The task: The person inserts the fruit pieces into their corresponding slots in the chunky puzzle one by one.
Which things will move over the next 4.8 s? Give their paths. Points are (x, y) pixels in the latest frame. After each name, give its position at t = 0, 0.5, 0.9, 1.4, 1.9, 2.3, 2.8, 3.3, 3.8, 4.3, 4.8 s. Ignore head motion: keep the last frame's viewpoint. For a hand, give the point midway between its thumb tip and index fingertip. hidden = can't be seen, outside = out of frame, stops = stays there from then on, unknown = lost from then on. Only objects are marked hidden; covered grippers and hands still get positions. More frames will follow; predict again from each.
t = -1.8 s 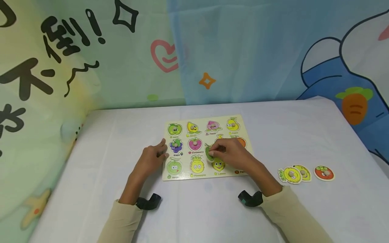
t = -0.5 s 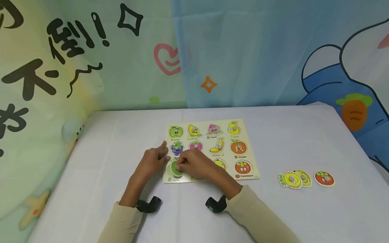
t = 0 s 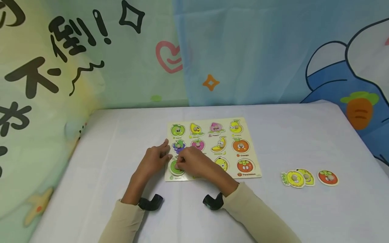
right hand: (185, 166) (184, 166) (184, 165) (187, 162) (205, 157) (224, 155) (249, 156) (274, 162) (289, 168) (294, 176) (295, 177)

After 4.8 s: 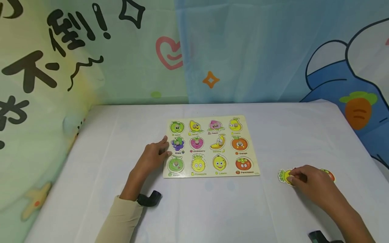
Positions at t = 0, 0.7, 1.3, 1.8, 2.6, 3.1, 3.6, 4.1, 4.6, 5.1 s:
yellow pineapple puzzle piece: (289, 177) (281, 169) (266, 162) (248, 159) (213, 156) (199, 161) stops
right hand: (294, 175) (287, 167) (270, 160) (254, 157) (219, 157) (207, 159) stops

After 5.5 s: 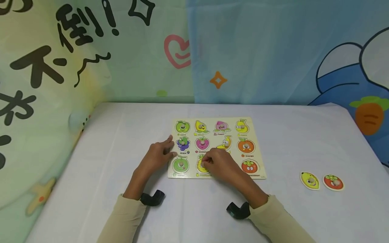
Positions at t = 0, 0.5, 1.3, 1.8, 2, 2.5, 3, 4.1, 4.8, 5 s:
yellow lemon puzzle piece: (310, 180) (310, 180) (310, 180) (310, 180) (310, 180) (310, 180) (310, 180) (289, 164) (260, 158) (250, 157)
right hand: (210, 162) (210, 160) (236, 158) (260, 156) (269, 159) (301, 161) (312, 168) (293, 163) (265, 158) (256, 157)

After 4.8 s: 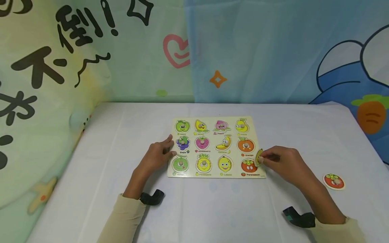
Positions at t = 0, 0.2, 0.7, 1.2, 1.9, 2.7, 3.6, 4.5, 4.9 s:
yellow lemon puzzle piece: (260, 157) (250, 156) (236, 158) (229, 161) (225, 164) stops
right hand: (265, 157) (256, 157) (242, 158) (235, 161) (231, 163) (230, 163) (252, 165) (300, 164) (327, 172)

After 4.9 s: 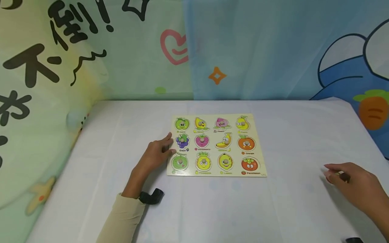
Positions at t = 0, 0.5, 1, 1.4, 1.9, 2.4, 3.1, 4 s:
red-orange persimmon puzzle piece: hidden (333, 178) (310, 169) (293, 163) (270, 162) (250, 164) (255, 164) (249, 164)
right hand: (329, 170) (339, 178) (317, 169) (296, 163) (275, 161) (256, 163) (262, 163) (255, 163)

